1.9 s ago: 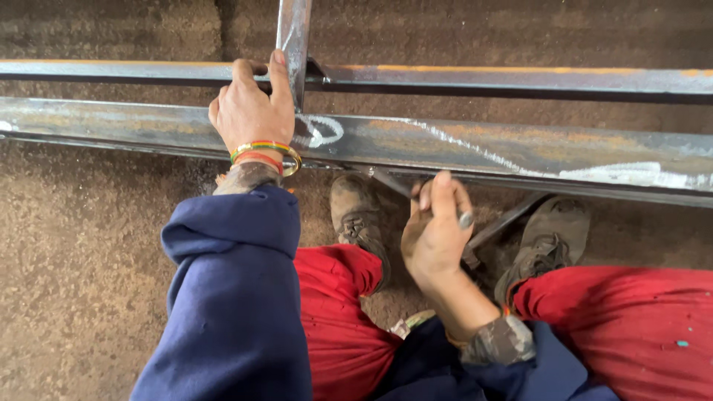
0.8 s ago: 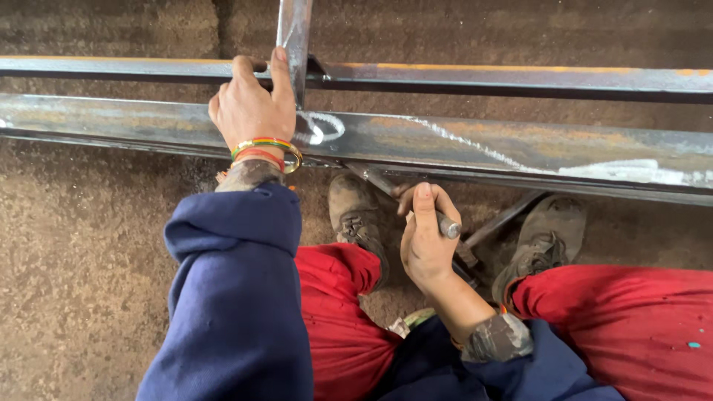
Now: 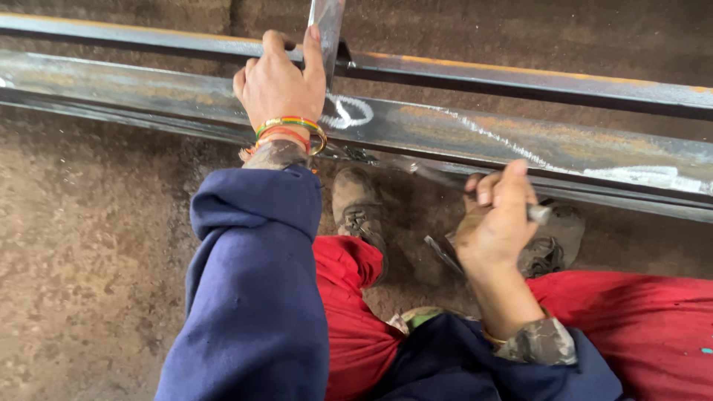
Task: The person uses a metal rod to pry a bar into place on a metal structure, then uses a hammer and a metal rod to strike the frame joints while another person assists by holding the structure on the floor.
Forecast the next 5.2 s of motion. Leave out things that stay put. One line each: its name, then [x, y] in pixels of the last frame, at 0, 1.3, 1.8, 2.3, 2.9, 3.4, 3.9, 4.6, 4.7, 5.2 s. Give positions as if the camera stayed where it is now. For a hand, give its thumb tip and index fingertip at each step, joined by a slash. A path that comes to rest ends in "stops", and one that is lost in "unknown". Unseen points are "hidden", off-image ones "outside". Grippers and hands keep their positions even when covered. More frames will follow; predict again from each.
steel chisel rod: [462, 185] [476, 184] [449, 174] [444, 178] [450, 177] [449, 180] [454, 169] [457, 157] stops
metal hammer: [520, 218] [520, 218] [520, 218] [520, 218] [505, 216] [517, 239] [533, 270] [617, 263] [684, 270] outside
left hand: [315, 30]/[288, 48] [312, 23]/[286, 41] [295, 23]/[277, 20] [448, 208]/[451, 166] [472, 190]/[467, 172] [472, 185]/[466, 172] [477, 184]/[466, 165] [487, 174]/[481, 151] [488, 172]/[480, 151] [484, 174]/[481, 158]
right hand: [521, 166]/[503, 201] [527, 176]/[532, 197] [496, 167]/[494, 167] [475, 186]/[483, 173] [489, 235]/[496, 219] [490, 224]/[484, 202] [494, 256]/[507, 243] [620, 275]/[580, 269] [686, 293]/[622, 276] [712, 297]/[639, 278]

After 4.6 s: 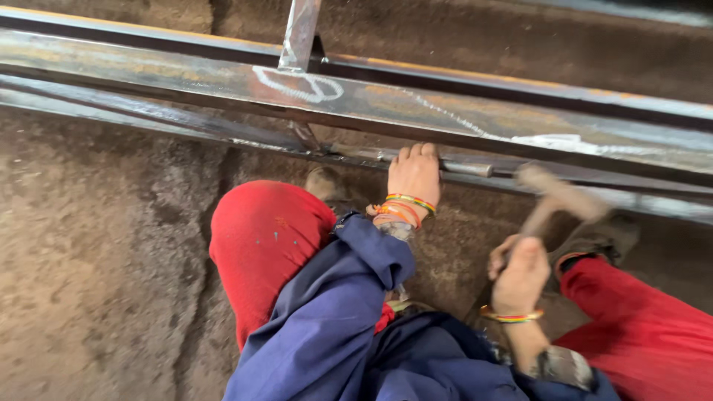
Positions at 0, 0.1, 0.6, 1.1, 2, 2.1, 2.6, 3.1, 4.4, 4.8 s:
metal hammer: [534, 229] [579, 231] [600, 235] [516, 231] [527, 231] [577, 237] [587, 241] [544, 231] [508, 228] [518, 222]
right hand: [536, 239]/[512, 244] [583, 248]/[542, 246] [600, 248]/[554, 246] [522, 235]/[509, 250] [537, 234]/[508, 249] [602, 246]/[555, 247] [588, 249]/[548, 253] [561, 237]/[520, 247] [520, 232]/[496, 247] [531, 229]/[505, 243]

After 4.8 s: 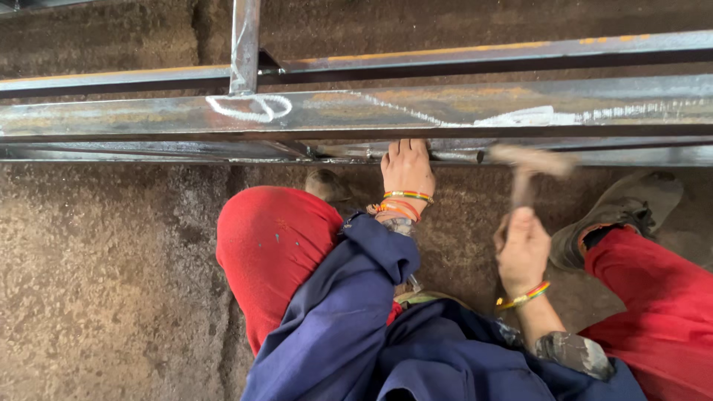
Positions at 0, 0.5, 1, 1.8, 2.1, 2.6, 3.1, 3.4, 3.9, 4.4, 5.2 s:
steel chisel rod: [403, 153] [392, 153] [425, 157] [399, 154] [385, 151] [395, 157] [386, 161] [393, 152] [387, 159] stops
metal hammer: [520, 205] [580, 207] [589, 214] [585, 212] [493, 207] [589, 210] [560, 213] [589, 218] [560, 207] [495, 212] [497, 213]
left hand: [421, 158]/[420, 148] [419, 166]/[414, 146] [444, 171]/[438, 149] [419, 160]/[414, 157] [408, 152]/[400, 153] [418, 164]/[411, 152] [406, 171]/[399, 151] [416, 159]/[408, 150] [408, 170]/[399, 146] [402, 162]/[400, 156] [399, 160]/[394, 148]
right hand: [534, 211]/[510, 228] [589, 219]/[547, 226] [612, 220]/[559, 226] [602, 228]/[553, 232] [500, 211]/[488, 231] [606, 229]/[556, 231] [560, 232]/[521, 234] [599, 237]/[549, 235] [561, 227]/[524, 230] [507, 215]/[489, 237] [509, 216]/[495, 228]

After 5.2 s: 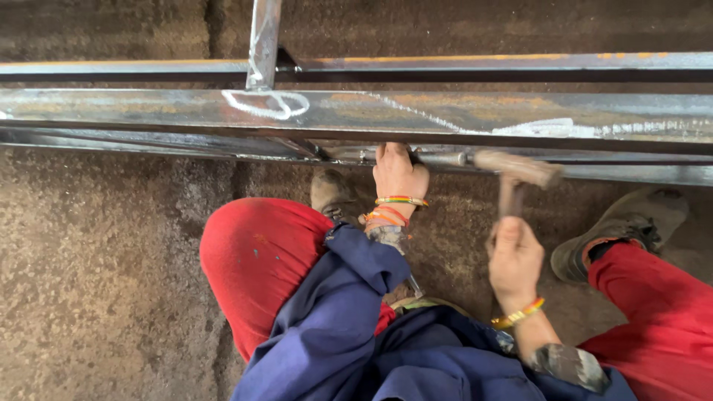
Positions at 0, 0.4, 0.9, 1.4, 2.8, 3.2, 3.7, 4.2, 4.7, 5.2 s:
steel chisel rod: [394, 155] [394, 154] [397, 157] [402, 159] [407, 156] [407, 159] [409, 153] [412, 153] [406, 157] [403, 153]
metal hammer: [508, 216] [501, 217] [548, 211] [610, 235] [586, 232] [598, 220] [613, 232] [568, 225] [511, 223] [617, 234]
left hand: [410, 160]/[405, 148] [410, 160]/[401, 151] [413, 167]/[408, 151] [418, 168]/[411, 152] [426, 165]/[419, 154] [431, 170]/[418, 154] [441, 163]/[430, 158] [438, 162]/[430, 143] [432, 162]/[426, 156] [431, 164]/[424, 153]
right hand: [520, 219]/[505, 231] [520, 218]/[505, 235] [558, 221]/[525, 232] [604, 250]/[558, 248] [570, 241]/[538, 251] [613, 232]/[562, 236] [632, 248]/[574, 249] [543, 233]/[519, 255] [520, 221]/[501, 245] [622, 246]/[568, 246]

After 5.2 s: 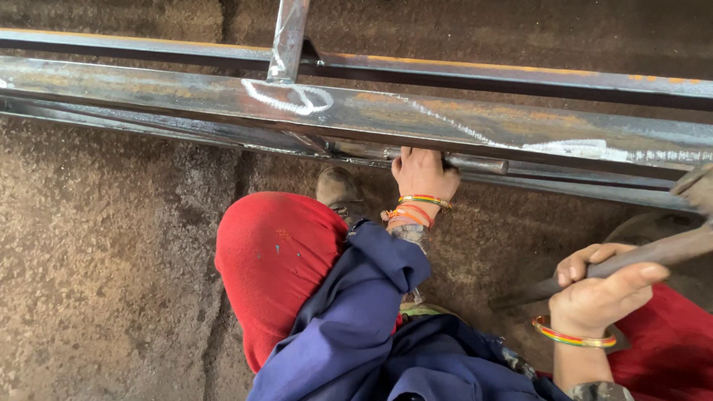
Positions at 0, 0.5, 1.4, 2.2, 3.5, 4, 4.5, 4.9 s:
metal hammer: [641, 257] [593, 232] [613, 256] [625, 268] [532, 241] [618, 247] [564, 239] [643, 256]
right hand: [648, 271]/[586, 265] [605, 249]/[555, 250] [616, 279]/[566, 265] [603, 276]/[553, 268] [533, 246]/[516, 259] [641, 269]/[580, 265] [569, 252]/[536, 255] [654, 279]/[592, 273]

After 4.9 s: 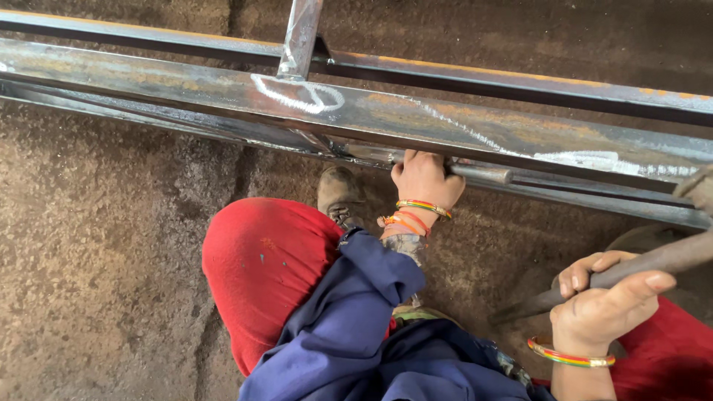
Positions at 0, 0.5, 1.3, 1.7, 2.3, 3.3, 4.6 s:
steel chisel rod: [428, 164] [427, 161] [427, 162] [422, 162] [420, 161] [411, 166] [413, 176]
metal hammer: [646, 265] [641, 276] [630, 259] [625, 260] [639, 265] [584, 247] [615, 250]
left hand: [452, 177]/[448, 166] [452, 174]/[445, 170] [452, 177]/[446, 171] [458, 161]/[441, 165] [447, 173]/[440, 157] [443, 168]/[434, 169] [450, 173]/[438, 174]
right hand: [658, 289]/[593, 280] [610, 280]/[558, 278] [640, 282]/[579, 275] [612, 275]/[561, 267] [657, 281]/[590, 276] [590, 268]/[549, 260] [624, 270]/[573, 262]

